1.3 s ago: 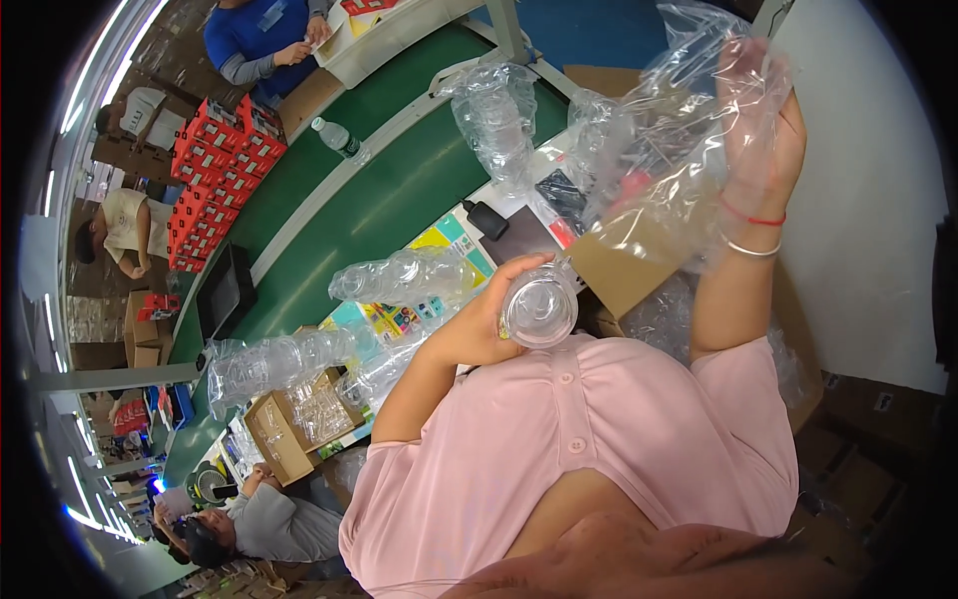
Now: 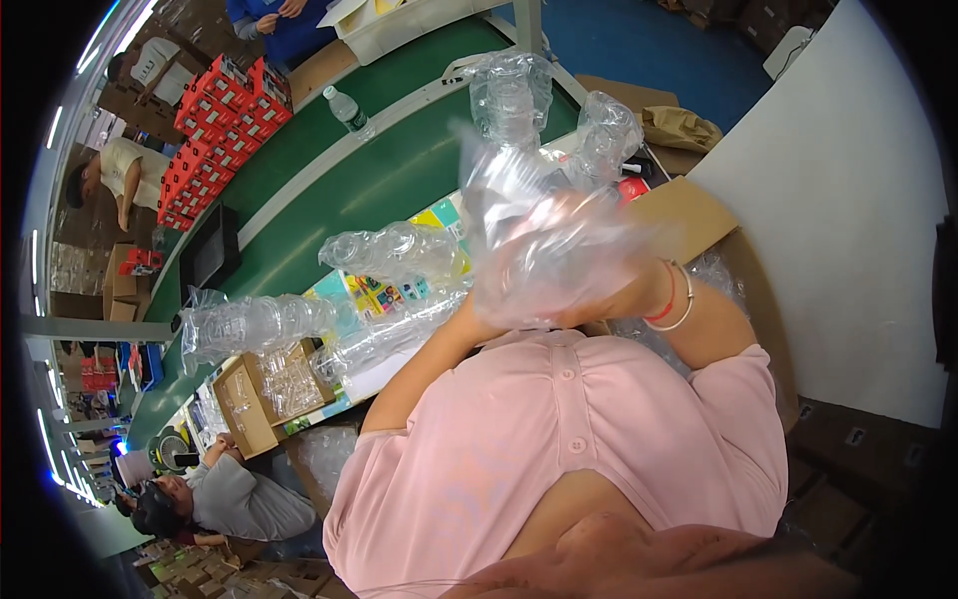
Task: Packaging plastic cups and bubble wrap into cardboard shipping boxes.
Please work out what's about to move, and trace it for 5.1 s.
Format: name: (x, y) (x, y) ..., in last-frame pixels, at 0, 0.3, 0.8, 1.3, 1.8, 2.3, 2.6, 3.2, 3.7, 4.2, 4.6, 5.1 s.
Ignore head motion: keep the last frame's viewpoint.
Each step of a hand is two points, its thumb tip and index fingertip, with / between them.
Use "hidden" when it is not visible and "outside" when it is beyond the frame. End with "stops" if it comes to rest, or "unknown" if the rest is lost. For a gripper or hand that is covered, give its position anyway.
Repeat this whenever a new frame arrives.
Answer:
clear plastic bag: (546, 240) (711, 124) (686, 146) (675, 155) (496, 279) (504, 244) (484, 247) (480, 242) (484, 242) (317, 277) (248, 352) (319, 402)
stack of clear plastic cups: hidden (536, 278) (533, 289) (525, 296) (524, 275) (521, 250) (507, 252) (505, 251) (511, 251) (355, 268) (323, 328) (372, 366)
left hand: (542, 299)/(544, 255) (544, 312)/(536, 251) (540, 320)/(534, 251) (535, 317)/(535, 253) (542, 306)/(531, 255) (552, 308)/(531, 251) (542, 288)/(535, 244) (540, 293)/(521, 244) (541, 290)/(538, 250) (497, 285)/(458, 238) (406, 326)/(322, 285) (453, 347)/(383, 305)
right hand: (539, 327)/(514, 232) (844, 111)/(776, 45) (784, 106)/(755, 83) (769, 121)/(720, 85) (545, 307)/(518, 236) (544, 291)/(534, 201) (592, 280)/(579, 187) (536, 303)/(537, 232) (533, 307)/(530, 245) (534, 299)/(535, 236) (542, 310)/(540, 240) (547, 314)/(536, 257)

